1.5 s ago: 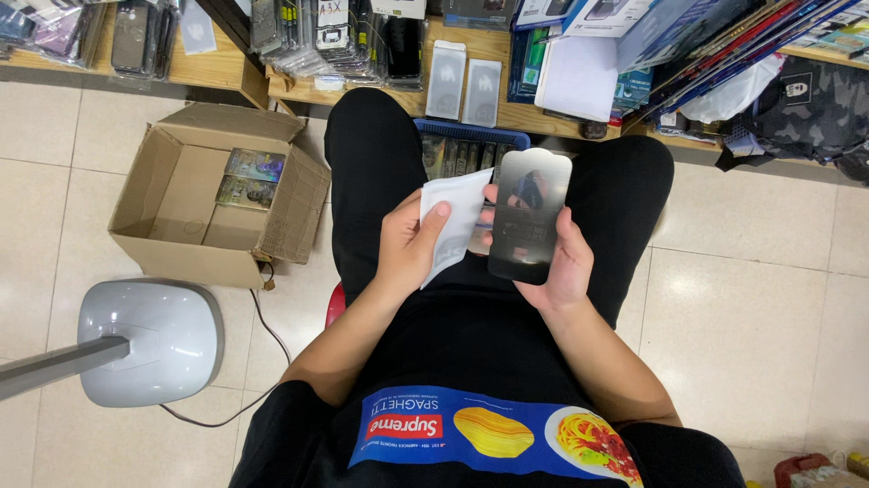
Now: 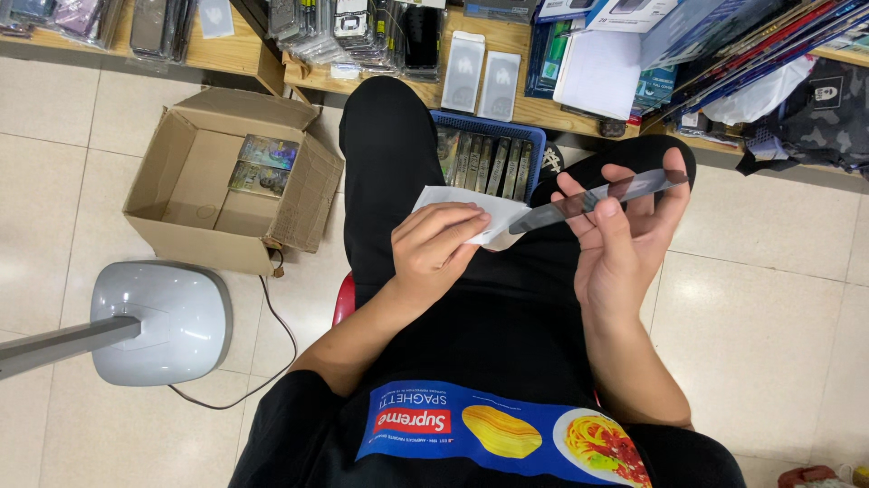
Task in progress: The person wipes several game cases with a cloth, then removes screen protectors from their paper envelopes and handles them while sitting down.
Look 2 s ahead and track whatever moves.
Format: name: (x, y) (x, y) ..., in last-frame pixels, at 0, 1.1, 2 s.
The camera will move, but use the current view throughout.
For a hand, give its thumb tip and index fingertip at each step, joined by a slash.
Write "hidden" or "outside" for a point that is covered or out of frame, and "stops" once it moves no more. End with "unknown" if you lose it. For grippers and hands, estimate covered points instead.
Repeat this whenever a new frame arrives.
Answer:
white paper envelope: (472, 217) (499, 236) (498, 237)
dark glass screen protector: (595, 199) (520, 203) hidden
left hand: (478, 223)/(488, 224) (472, 221)/(489, 210) (504, 242)/(499, 223)
right hand: (606, 205)/(668, 165) (511, 243)/(570, 171) (520, 230)/(525, 209)

